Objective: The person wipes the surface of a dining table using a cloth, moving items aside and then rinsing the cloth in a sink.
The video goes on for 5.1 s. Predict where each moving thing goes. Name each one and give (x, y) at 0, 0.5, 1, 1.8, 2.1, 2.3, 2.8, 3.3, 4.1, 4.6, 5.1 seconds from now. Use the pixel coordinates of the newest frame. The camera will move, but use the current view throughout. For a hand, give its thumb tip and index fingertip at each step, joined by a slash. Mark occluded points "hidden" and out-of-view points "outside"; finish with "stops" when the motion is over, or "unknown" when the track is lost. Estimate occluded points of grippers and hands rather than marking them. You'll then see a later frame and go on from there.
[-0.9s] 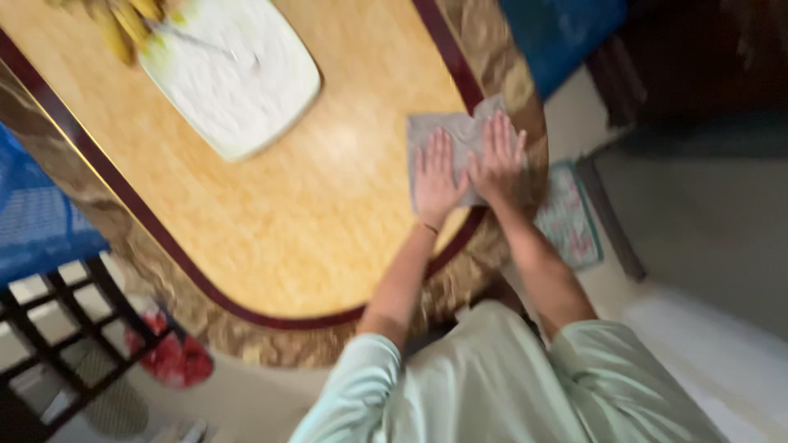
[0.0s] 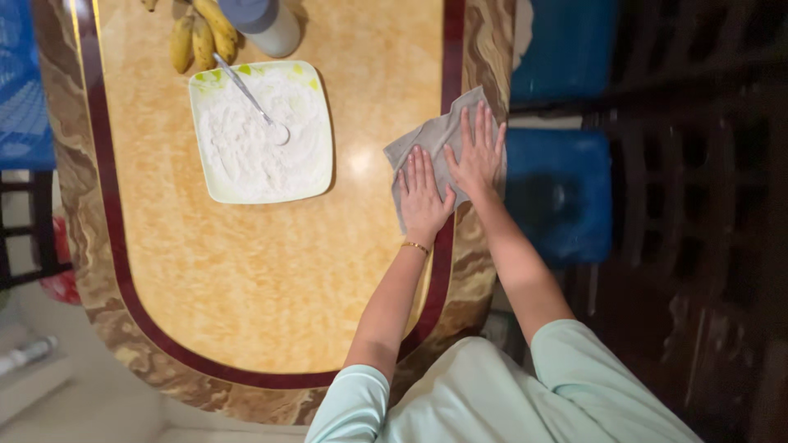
gray cleaning cloth: (446, 154) (406, 58) (341, 184) (181, 270) (221, 332) (273, 366) (285, 407) outside outside outside outside
left hand: (448, 187)/(423, 151) (428, 101)/(396, 71) (388, 215)/(352, 194) (253, 266)/(214, 269) (289, 316)/(259, 317) (330, 346)/(304, 340) (310, 371)/(297, 361) outside/(217, 433) outside outside outside
right hand: (447, 146)/(468, 107) (408, 54)/(404, 7) (351, 176)/(343, 137) (209, 258)/(180, 234) (253, 312)/(223, 297) (293, 337)/(266, 324) (314, 384)/(304, 358) (220, 442)/outside outside outside outside

